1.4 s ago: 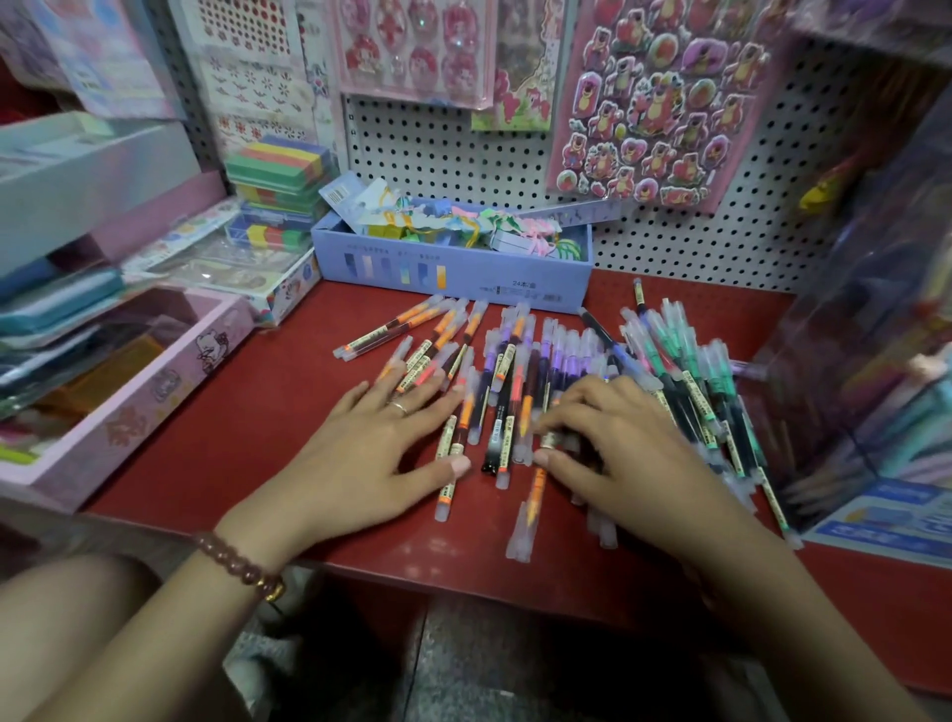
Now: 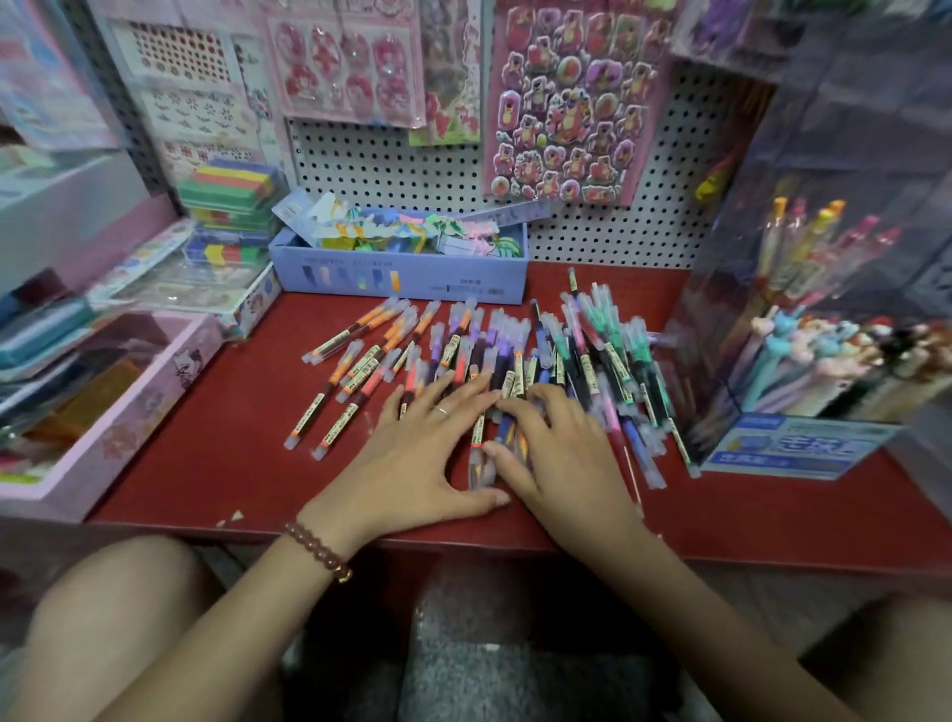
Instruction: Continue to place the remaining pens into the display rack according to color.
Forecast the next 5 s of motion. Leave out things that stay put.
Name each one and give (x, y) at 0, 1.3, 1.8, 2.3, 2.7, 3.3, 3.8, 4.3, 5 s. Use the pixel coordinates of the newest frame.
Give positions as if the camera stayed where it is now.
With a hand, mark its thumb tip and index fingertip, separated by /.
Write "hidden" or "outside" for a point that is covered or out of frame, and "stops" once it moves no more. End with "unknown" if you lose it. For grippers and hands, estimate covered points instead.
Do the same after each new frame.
bunch of orange pens: hidden (527, 383) (448, 415) (512, 316) (772, 302) outside outside outside outside
bunch of pink and yellow pens: (811, 260) (811, 260) (811, 260) (811, 260) (811, 260) (840, 261) (798, 259) stops
left hand: (507, 497)/(503, 387) (525, 440)/(534, 401) (355, 409)/(384, 396) (409, 372)/(428, 342) (744, 341)/(793, 298) (900, 258)/(846, 232) (833, 244)/(858, 230) (826, 253)/(854, 241) (871, 253)/(852, 220)
right hand: (486, 441)/(502, 406) (510, 408)/(497, 425) (441, 436)/(423, 410) (500, 301)/(502, 297) (789, 295)/(774, 265) outside outside outside (925, 255)/outside

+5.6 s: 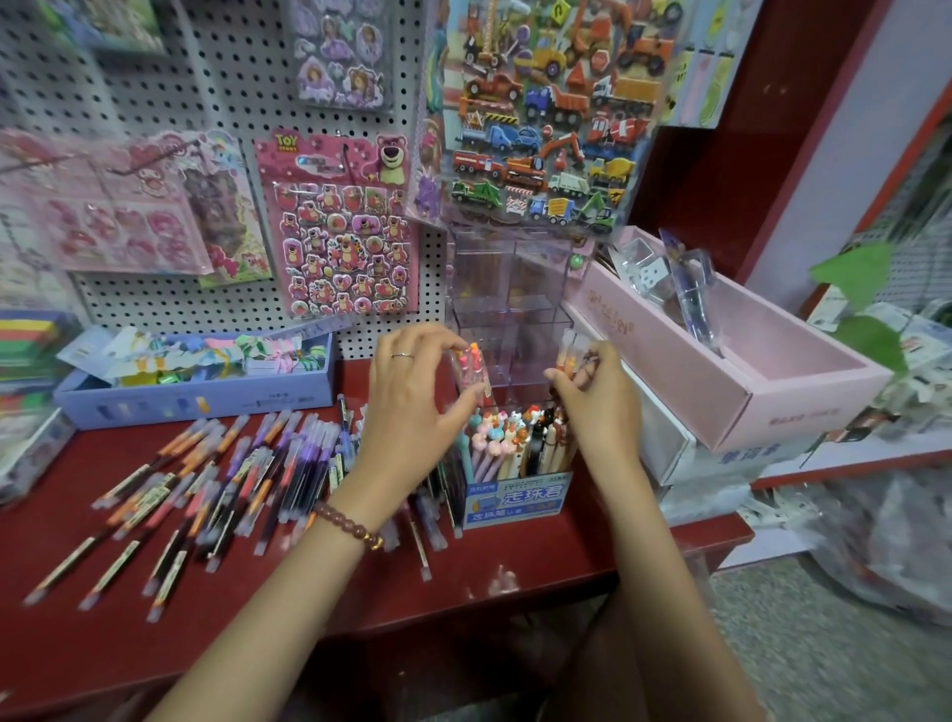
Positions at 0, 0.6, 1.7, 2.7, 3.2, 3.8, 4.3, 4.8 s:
bunch of orange pens: (573, 366) (563, 389) (563, 389) (563, 389) (563, 389) (563, 389) hidden hidden
bunch of orange pens: hidden hidden hidden (182, 538) (225, 543) (272, 495) (501, 430) (597, 347)
left hand: (480, 380)/(462, 345) (298, 463)/(308, 453) (82, 549)/(93, 528) (162, 519)/(159, 478) (116, 517)/(113, 502) (224, 467)/(240, 463) (472, 461)/(490, 459) (481, 475)/(497, 445)
right hand: (549, 366)/(579, 359) (398, 467)/(403, 465) (239, 557)/(231, 562) (163, 492)/(197, 516) (220, 494)/(241, 523) (280, 443)/(272, 456) (491, 406)/(493, 428) (609, 323)/(616, 340)

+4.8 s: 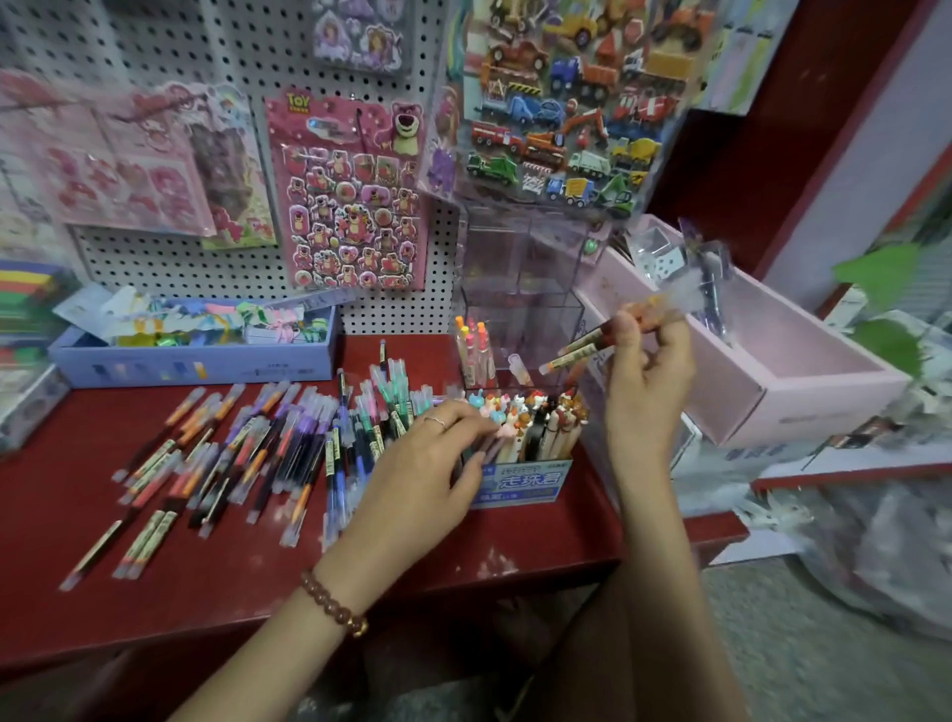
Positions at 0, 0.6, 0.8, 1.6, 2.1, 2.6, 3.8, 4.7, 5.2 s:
bunch of orange pens: (610, 332) (590, 346) (587, 335) (575, 356) (563, 348) (573, 353) (574, 354) (565, 360) (565, 360)
left hand: (481, 456)/(498, 427) (465, 432)/(482, 420) (458, 414)/(472, 397) (516, 412)/(533, 374) (554, 366)/(557, 346) (559, 347)/(557, 333) (564, 368)/(554, 375) (107, 552)/(122, 526) (144, 558)/(117, 549)
right hand: (624, 308)/(630, 325) (561, 343)/(593, 343) (575, 330)/(591, 346) (559, 356)/(585, 327) (573, 359)/(571, 339) (580, 365)/(587, 336) (576, 369)/(599, 339) (258, 480)/(244, 493) (210, 526)/(185, 538)

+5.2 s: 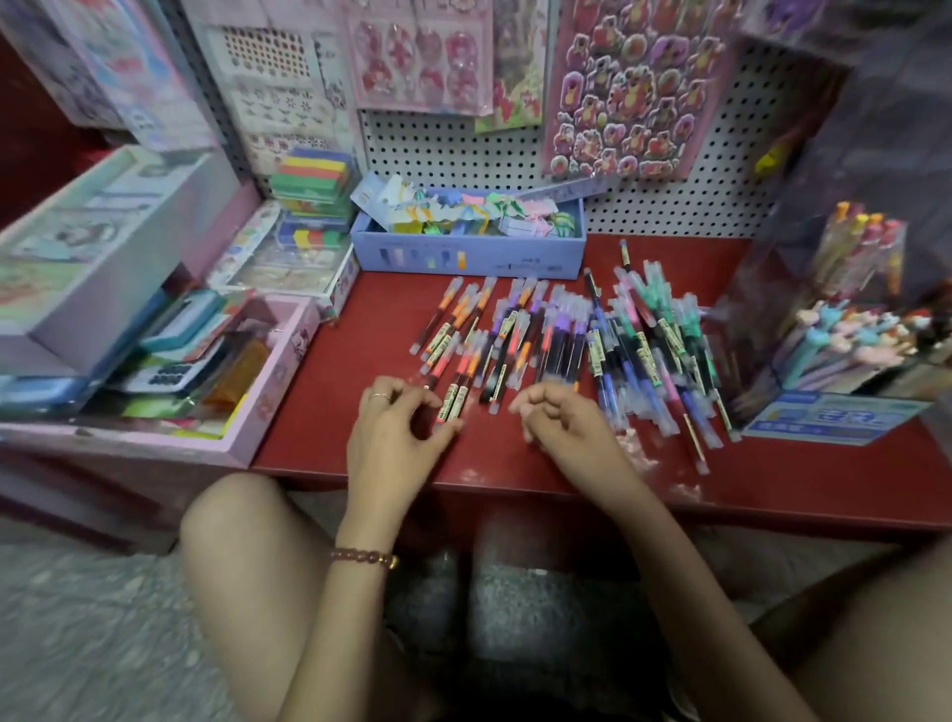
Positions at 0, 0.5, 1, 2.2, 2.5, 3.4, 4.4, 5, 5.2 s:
bunch of orange pens: (460, 381) (454, 363) (639, 383) (671, 347) (829, 339) outside outside outside outside
left hand: (456, 423)/(436, 411) (437, 396)/(438, 405) (522, 384)/(525, 355) (676, 278)/(687, 274) (860, 319)/(907, 279) (882, 366)/(824, 223) (857, 374)/(802, 239) stops
right hand: (522, 407)/(510, 413) (530, 403)/(514, 400) (616, 384)/(616, 406) (645, 378)/(643, 392) (803, 376)/(771, 380) outside (893, 272)/outside outside outside

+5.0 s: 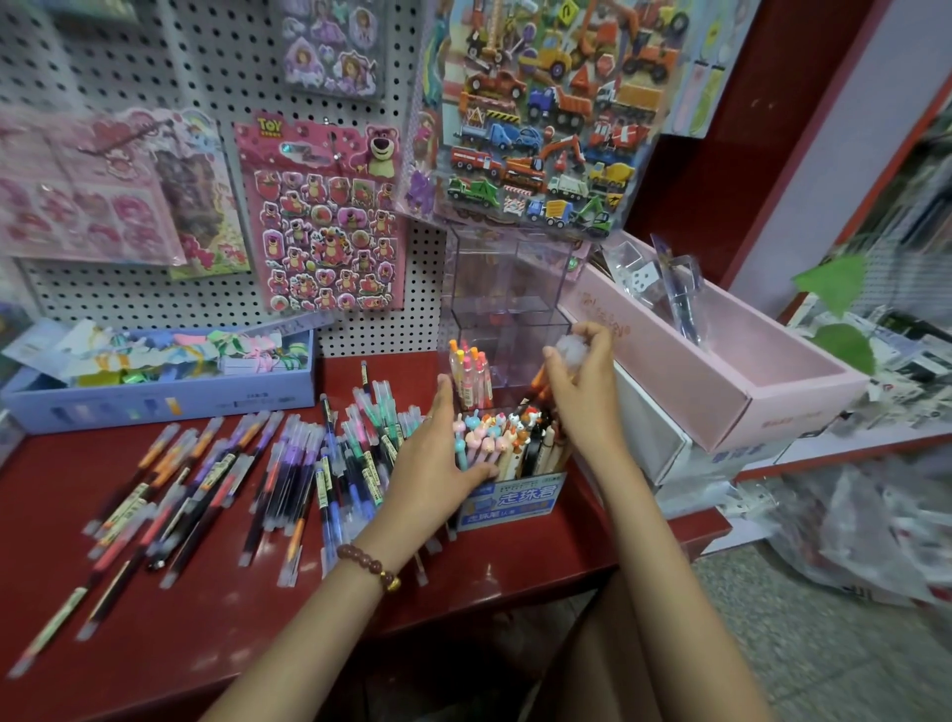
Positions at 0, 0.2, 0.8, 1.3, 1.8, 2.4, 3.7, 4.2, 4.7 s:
bunch of orange pens: hidden hidden hidden hidden (127, 473) (90, 476) (302, 492) (461, 476) (561, 370)
left hand: (502, 465)/(443, 363) (502, 467)/(444, 364) (499, 468)/(443, 368) (280, 509)/(294, 481) (89, 556)/(109, 515) (32, 565)/(6, 564) (214, 547)/(243, 530) (397, 518)/(425, 505) (470, 501)/(481, 460)
right hand: (549, 346)/(570, 331) (548, 349)/(569, 329) (531, 364)/(587, 300) (356, 470)/(341, 473) (197, 575)/(167, 587) (144, 588)/(109, 582) (241, 513)/(241, 499) (480, 440)/(469, 463) (568, 351)/(579, 372)

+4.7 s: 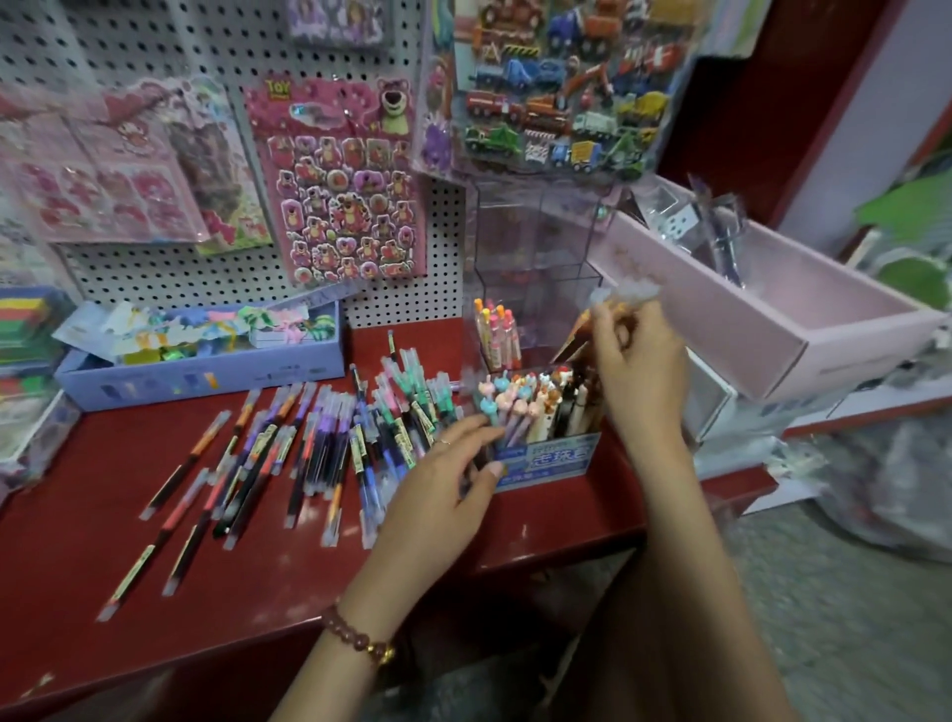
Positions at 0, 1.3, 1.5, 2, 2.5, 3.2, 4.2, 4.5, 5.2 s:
orange pen with clear cap: (184, 464) (184, 464) (184, 464) (184, 464) (180, 461) (306, 509) (418, 470) (368, 479) (433, 487)
orange pen with clear cap: (336, 497) (336, 497) (336, 497) (336, 497) hidden hidden (292, 471) (333, 499) (420, 489)
left hand: (503, 462)/(512, 421) (460, 452)/(477, 430) (383, 453)/(405, 435) (161, 568)/(171, 537) (152, 504)/(153, 479) (249, 591)/(252, 562) (257, 492)/(249, 481) (300, 474)/(313, 459) (440, 468)/(426, 422)
right hand: (600, 304)/(613, 326) (599, 328)/(634, 293) (538, 368)/(517, 360) (340, 486)/(314, 495) (309, 499)/(282, 508) (271, 534)/(257, 557) (388, 493)/(368, 477) (353, 522)/(335, 484) (406, 508)/(418, 500)

